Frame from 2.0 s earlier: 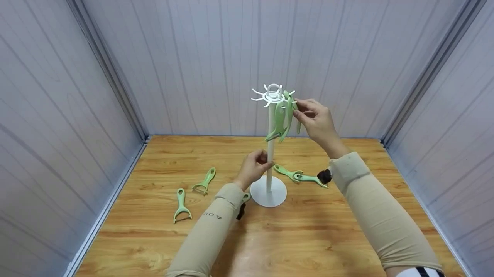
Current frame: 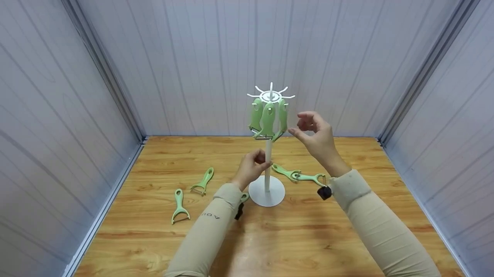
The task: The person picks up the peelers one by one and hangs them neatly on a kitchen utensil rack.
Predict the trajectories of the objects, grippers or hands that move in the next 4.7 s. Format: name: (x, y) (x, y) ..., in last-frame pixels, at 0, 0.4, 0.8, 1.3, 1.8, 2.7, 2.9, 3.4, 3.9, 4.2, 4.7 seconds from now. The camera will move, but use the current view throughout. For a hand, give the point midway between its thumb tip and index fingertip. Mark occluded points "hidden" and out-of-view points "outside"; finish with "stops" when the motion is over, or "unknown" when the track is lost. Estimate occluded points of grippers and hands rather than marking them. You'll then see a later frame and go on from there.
right hand: (291, 123) (301, 126) (305, 129) (312, 134) (311, 137) (307, 147) (305, 151) (304, 161) (304, 170) (304, 174) (305, 180)

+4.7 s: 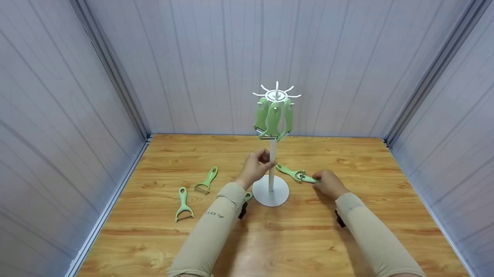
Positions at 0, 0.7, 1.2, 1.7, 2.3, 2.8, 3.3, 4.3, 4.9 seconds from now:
pale mint green peeler: (310, 179) (311, 185) (319, 180) (320, 175) (320, 171) (319, 166) (316, 159) (315, 143) (315, 133)
right hand: (309, 181) (311, 187) (315, 181) (316, 173) (316, 170) (314, 165) (312, 159) (310, 142) (310, 133)

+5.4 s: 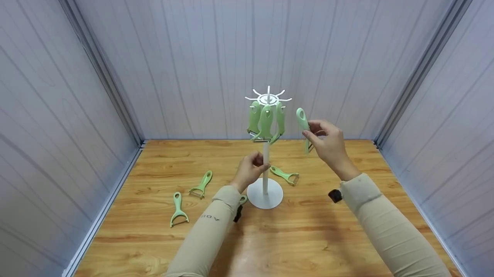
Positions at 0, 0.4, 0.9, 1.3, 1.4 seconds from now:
pale mint green peeler: (304, 125) (301, 118) (298, 113) (290, 112) (288, 113)
right hand: (301, 127) (299, 119) (295, 114) (286, 114) (284, 115)

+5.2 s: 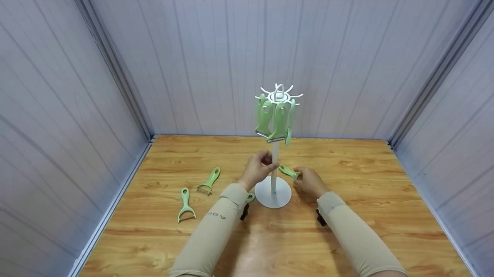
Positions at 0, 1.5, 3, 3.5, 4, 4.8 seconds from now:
green peeler: (291, 173) (294, 180) (304, 188) (301, 187) stops
right hand: (291, 175) (294, 178) (305, 172) (300, 179) (300, 188) (302, 183)

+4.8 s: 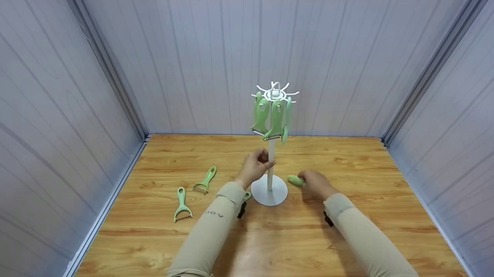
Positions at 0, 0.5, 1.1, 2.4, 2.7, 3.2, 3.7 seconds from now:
green peeler: (297, 181) (298, 175) (299, 163) (307, 136) (309, 125) (311, 111) (301, 104)
right hand: (298, 181) (295, 176) (295, 163) (303, 134) (305, 124) (307, 109) (298, 103)

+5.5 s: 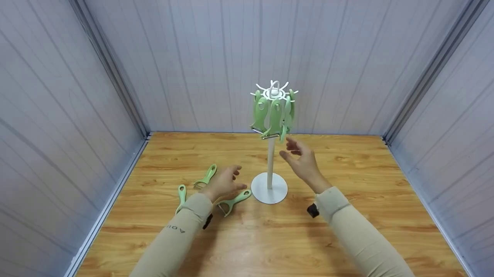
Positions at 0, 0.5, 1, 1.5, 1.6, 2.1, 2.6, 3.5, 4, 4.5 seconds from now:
light green peeler: (235, 200) (240, 197) (240, 197) (240, 197) (240, 198) (239, 193) (237, 173) (234, 141) (234, 124) hidden
left hand: (241, 174) (239, 192) (238, 203) (235, 204) (235, 203) (234, 196) (234, 175) (233, 143) (233, 126) unknown
right hand: (281, 144) (268, 151) (264, 155) stops

